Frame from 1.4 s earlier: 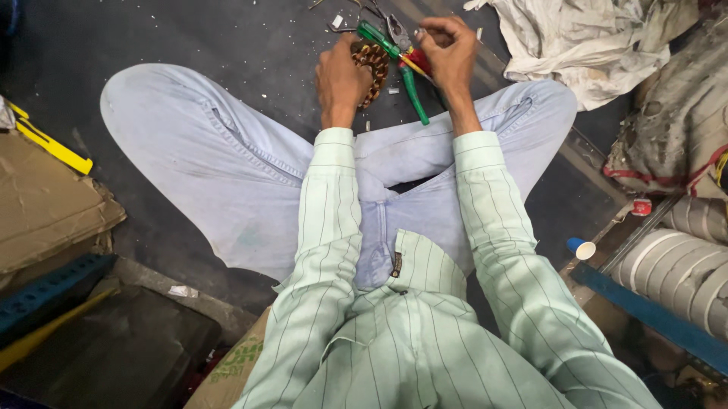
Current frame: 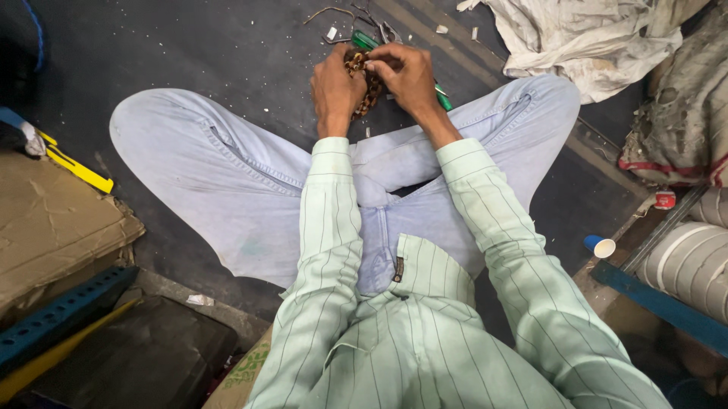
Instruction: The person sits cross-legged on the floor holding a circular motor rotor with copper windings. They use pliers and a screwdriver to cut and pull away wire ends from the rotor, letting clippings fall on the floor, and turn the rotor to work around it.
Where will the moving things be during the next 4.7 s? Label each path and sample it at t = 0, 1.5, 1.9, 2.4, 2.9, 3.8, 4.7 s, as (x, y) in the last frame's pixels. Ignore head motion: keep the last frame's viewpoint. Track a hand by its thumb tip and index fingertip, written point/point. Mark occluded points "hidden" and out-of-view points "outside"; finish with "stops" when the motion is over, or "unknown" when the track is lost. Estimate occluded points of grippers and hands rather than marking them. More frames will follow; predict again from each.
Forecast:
right hand: (372, 64)/(372, 53) (370, 68)/(372, 63) (368, 74)/(370, 63) (371, 71)/(376, 65) (372, 72)/(371, 63) (373, 78)/(378, 71) (384, 70)/(383, 65)

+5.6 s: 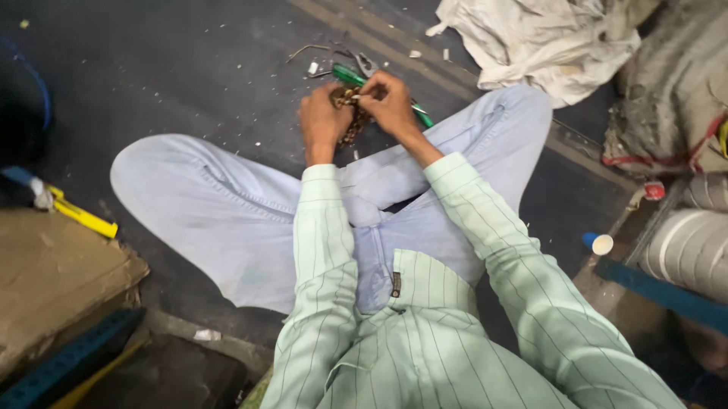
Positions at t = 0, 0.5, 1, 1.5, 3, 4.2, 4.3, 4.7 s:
right hand: (359, 94)/(362, 91) (357, 97)/(360, 94) (362, 103)/(368, 93) (359, 107)/(358, 98) (360, 116)/(350, 89) (364, 103)/(362, 82) stops

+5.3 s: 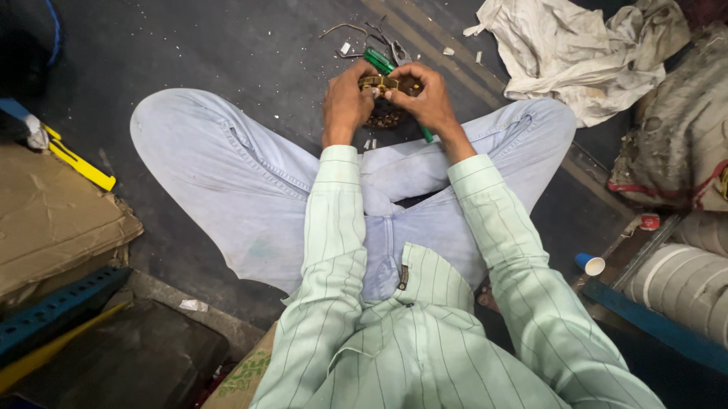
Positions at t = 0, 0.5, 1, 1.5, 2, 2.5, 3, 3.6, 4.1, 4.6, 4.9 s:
circular motor rotor with copper windings: (384, 99) (386, 100) (385, 100) (388, 101) (391, 97) (395, 93) (389, 95) (386, 99) (377, 97) (384, 87) (387, 83)
left hand: (373, 90)/(370, 73) (376, 89)/(374, 71) (372, 90)/(371, 73) (381, 90)/(377, 72) (384, 88)/(382, 72) (384, 83)/(384, 68) (374, 87)/(377, 70) (373, 90)/(374, 70) (367, 88)/(364, 72) (364, 56)/(367, 56) (362, 51)/(368, 61)
right hand: (384, 94)/(388, 78) (387, 93)/(391, 75) (386, 99)/(389, 77) (383, 99)/(388, 81) (391, 97)/(393, 79) (394, 95)/(393, 73) (390, 97)/(388, 75) (386, 98)/(385, 78) (385, 92)/(383, 71) (389, 78)/(390, 57) (409, 66)/(397, 51)

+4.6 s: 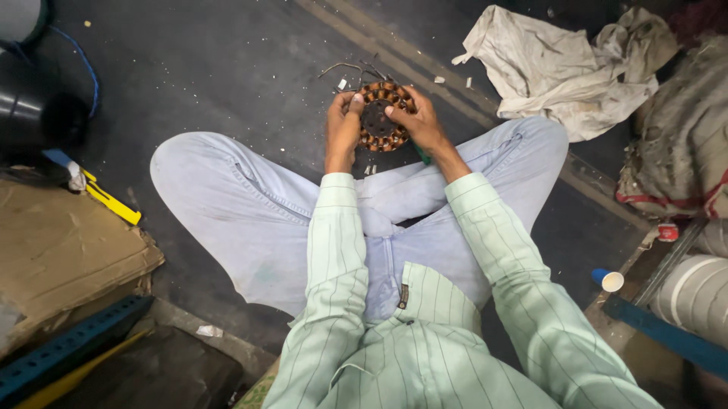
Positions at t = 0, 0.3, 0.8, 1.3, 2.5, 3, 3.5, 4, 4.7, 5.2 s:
circular motor rotor with copper windings: (381, 116) (383, 112) (379, 111) (381, 114) (382, 114) (386, 116) (378, 116) (377, 118) (377, 117) (358, 115)
left hand: (361, 90)/(364, 90) (358, 86)/(365, 93) (327, 78)/(360, 83) (334, 79)/(365, 84) (347, 79)/(367, 84) (353, 81)/(364, 88) (347, 84)/(356, 88) (345, 85)/(354, 86) (345, 87)/(353, 88) (309, 79)/(325, 98)
right hand: (385, 108)/(385, 88) (402, 96)/(391, 82) (412, 93)/(394, 77) (408, 100)/(396, 81) (405, 101)/(395, 80) (406, 100)/(397, 79) (399, 106)/(389, 84) (395, 103)/(386, 82) (395, 102)/(386, 84) (373, 128)/(368, 99)

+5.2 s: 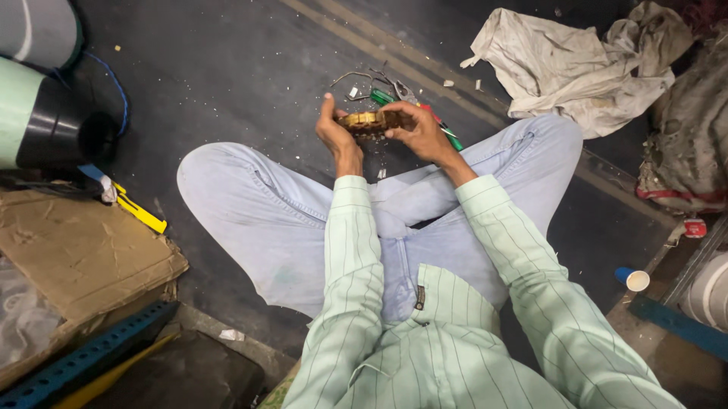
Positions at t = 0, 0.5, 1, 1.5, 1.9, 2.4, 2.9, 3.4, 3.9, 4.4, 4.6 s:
circular motor rotor with copper windings: (371, 123) (382, 103) (364, 104) (358, 100) (362, 101) (363, 100) (366, 101) (357, 101) stops
green-handled screwdriver with yellow shaft: (386, 99) (400, 107) (411, 114) (444, 54) (498, 107) (412, 108) (446, 88) (453, 88) (417, 103) (425, 97) (456, 88)
left hand: (323, 90)/(338, 108) (334, 101)/(358, 105) (308, 104)/(353, 61) (298, 110)/(342, 56) (305, 103)/(346, 60) (306, 99)/(348, 57) (312, 97)/(352, 60) (303, 102)/(341, 64) (300, 101)/(335, 66) (302, 101)/(338, 63) (305, 100)/(343, 63)
right hand: (385, 134)/(380, 107) (390, 121)/(394, 96) (423, 105)/(426, 96) (443, 91)/(441, 90) (448, 93)/(443, 90) (431, 113)/(432, 112) (435, 104)/(429, 99) (442, 105)/(439, 98) (428, 116)/(424, 106) (433, 109)/(431, 98) (447, 104)/(445, 95)

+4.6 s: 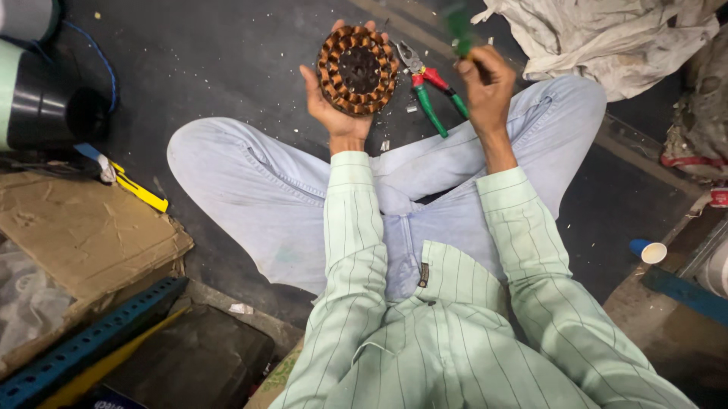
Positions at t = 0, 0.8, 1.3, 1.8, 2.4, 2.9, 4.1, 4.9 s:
circular motor rotor with copper windings: (357, 70) (352, 72) (352, 70) (356, 69) (370, 75) (371, 87) (368, 88) (359, 76)
green-handled screwdriver with yellow shaft: (465, 48) (419, 78) (413, 92) (409, 84) (405, 98) (405, 76) (397, 77) (409, 65)
left hand: (301, 67)/(341, 24) (311, 68)/(335, 33) (311, 67)/(332, 34) (315, 69)/(338, 40) (334, 62)/(357, 30) (330, 65)/(367, 58) (351, 77)/(351, 67) (335, 66)/(337, 54)
right hand: (456, 67)/(453, 57) (444, 85)/(434, 80) (441, 92)/(425, 83) (430, 89)/(419, 83) (429, 95)/(417, 85) (421, 87)/(416, 76) (413, 85)/(414, 78) (412, 85)/(412, 86)

